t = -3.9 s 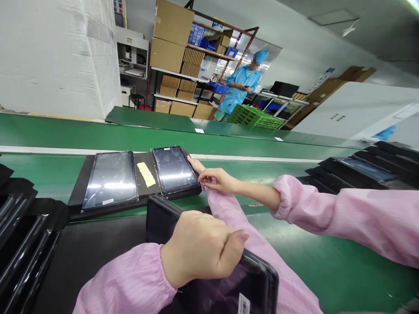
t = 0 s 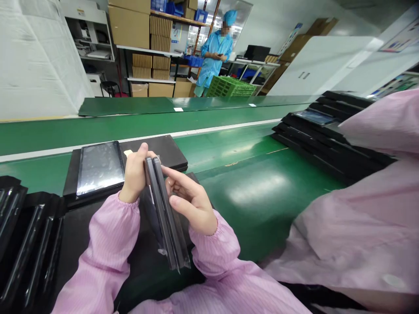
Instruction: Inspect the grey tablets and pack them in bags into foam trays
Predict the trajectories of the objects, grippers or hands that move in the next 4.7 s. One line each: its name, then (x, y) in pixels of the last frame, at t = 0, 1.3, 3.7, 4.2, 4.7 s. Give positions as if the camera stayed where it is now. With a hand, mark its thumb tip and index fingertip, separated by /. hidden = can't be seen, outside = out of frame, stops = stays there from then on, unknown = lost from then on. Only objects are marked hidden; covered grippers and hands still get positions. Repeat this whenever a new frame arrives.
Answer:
grey tablet in clear bag: (172, 212) (169, 177) (155, 201) (154, 199) (169, 220)
grey tablet in clear bag: (162, 214) (161, 182) (148, 204) (147, 203) (161, 221)
left hand: (150, 137)/(159, 170) (134, 136)/(136, 160) (126, 152)/(141, 147) (127, 154)/(142, 146) unknown
right hand: (168, 199)/(157, 169) (188, 199)/(162, 171) (162, 226)/(154, 193) (154, 210)/(151, 183) (162, 199)/(158, 148)

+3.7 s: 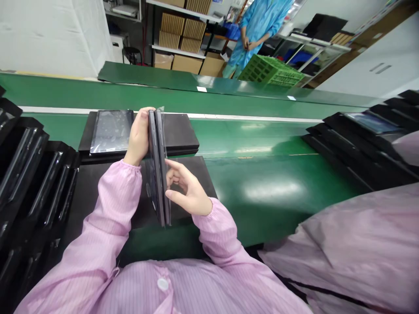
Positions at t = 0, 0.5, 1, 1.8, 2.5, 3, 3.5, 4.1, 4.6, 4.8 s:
grey tablet in clear bag: (162, 167) (161, 166) (175, 182) (177, 180) (163, 188) (125, 182) (129, 185) (128, 181) (129, 189) (135, 193)
grey tablet in clear bag: (154, 169) (154, 168) (165, 183) (166, 183) (151, 189) hidden hidden hidden hidden hidden
right hand: (164, 192)/(162, 161) (159, 175)/(161, 151) (170, 163)/(174, 113) (171, 160)/(174, 126) (171, 155)/(171, 139) (159, 168)/(149, 180) (157, 187)/(153, 189) (90, 285)/(99, 281) (162, 201)/(164, 193) (159, 216)/(159, 209)

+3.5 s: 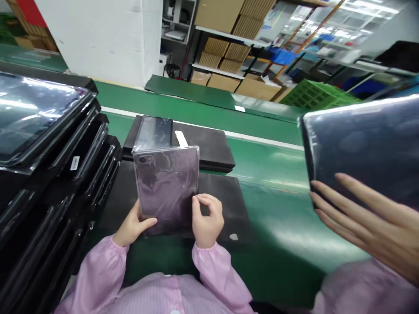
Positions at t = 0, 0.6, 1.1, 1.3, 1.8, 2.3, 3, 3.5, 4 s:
grey tablet in clear bag: (168, 189) (164, 185) (166, 193) (171, 198) (266, 212) (221, 207) (215, 208) stops
grey tablet in clear bag: hidden hidden hidden hidden (142, 201) (145, 196) (162, 195) (159, 192) (163, 192)
left hand: (157, 217)/(151, 193) (156, 214)/(150, 196) (154, 216)/(149, 196) (157, 224)/(147, 205) (135, 215)/(129, 204) (130, 212)/(127, 200) (137, 227)/(142, 213) (136, 226)/(142, 210) unknown
right hand: (192, 198)/(190, 200) (126, 280)/(131, 278) (195, 215)/(195, 206) (189, 229)/(188, 222) (279, 251)/(278, 239) (193, 242)/(197, 221) (158, 216)/(154, 223) (105, 297)/(116, 290) (182, 231)/(183, 214)

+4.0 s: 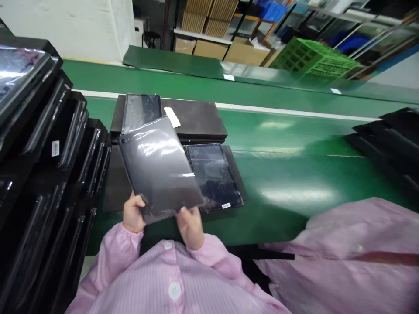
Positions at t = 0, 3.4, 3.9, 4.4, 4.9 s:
grey tablet in clear bag: (213, 176) (230, 217) (227, 225) (228, 230) (231, 231)
grey tablet in clear bag: (160, 170) (150, 201) (145, 195) (148, 188) (145, 183)
grey tablet in clear bag: (408, 117) (408, 117) (408, 117) (408, 117) (281, 194)
black foam tray: (180, 177) (190, 209) (186, 210) (193, 211) (194, 214)
right hand: (183, 202)/(183, 188) (252, 231)/(260, 220) (252, 228)/(252, 224) (244, 219)/(247, 217) (252, 208)/(241, 213)

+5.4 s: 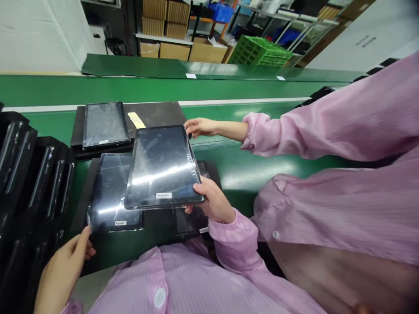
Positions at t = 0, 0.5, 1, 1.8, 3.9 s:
grey tablet in clear bag: (193, 216) (193, 216) (193, 216) (193, 216) (251, 176)
grey tablet in clear bag: (113, 194) (113, 194) (113, 194) (113, 194) (229, 125)
grey tablet in clear bag: (162, 167) (158, 177) (136, 194) (103, 120) hidden
black foam tray: (154, 214) (154, 214) (154, 214) (154, 214) (247, 145)
left hand: (90, 226)/(90, 246) (104, 188)/(120, 186) (111, 211)/(117, 200) (82, 190)/(96, 182) (219, 117)/(211, 109)
right hand: (191, 182)/(187, 185) (184, 183)/(178, 187) (161, 194)/(160, 204) (114, 125)/(113, 126) (261, 193)/(261, 198)

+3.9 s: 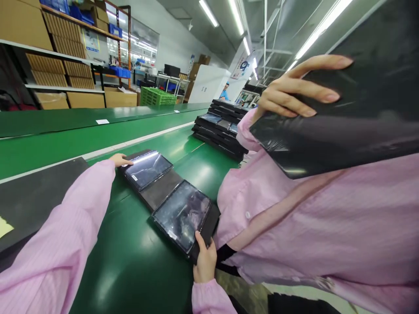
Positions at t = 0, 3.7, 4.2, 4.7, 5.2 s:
grey tablet in clear bag: (183, 215) (194, 195) (194, 195) hidden hidden
grey tablet in clear bag: (147, 168) (154, 159) (154, 159) hidden hidden
grey tablet in clear bag: hidden outside (43, 220) (141, 149) (156, 153)
black foam tray: hidden outside (110, 220) (177, 176) (180, 174)
black foam tray: (164, 190) (171, 174) stops
right hand: (197, 229)/(201, 228) (132, 175)/(116, 177) unknown

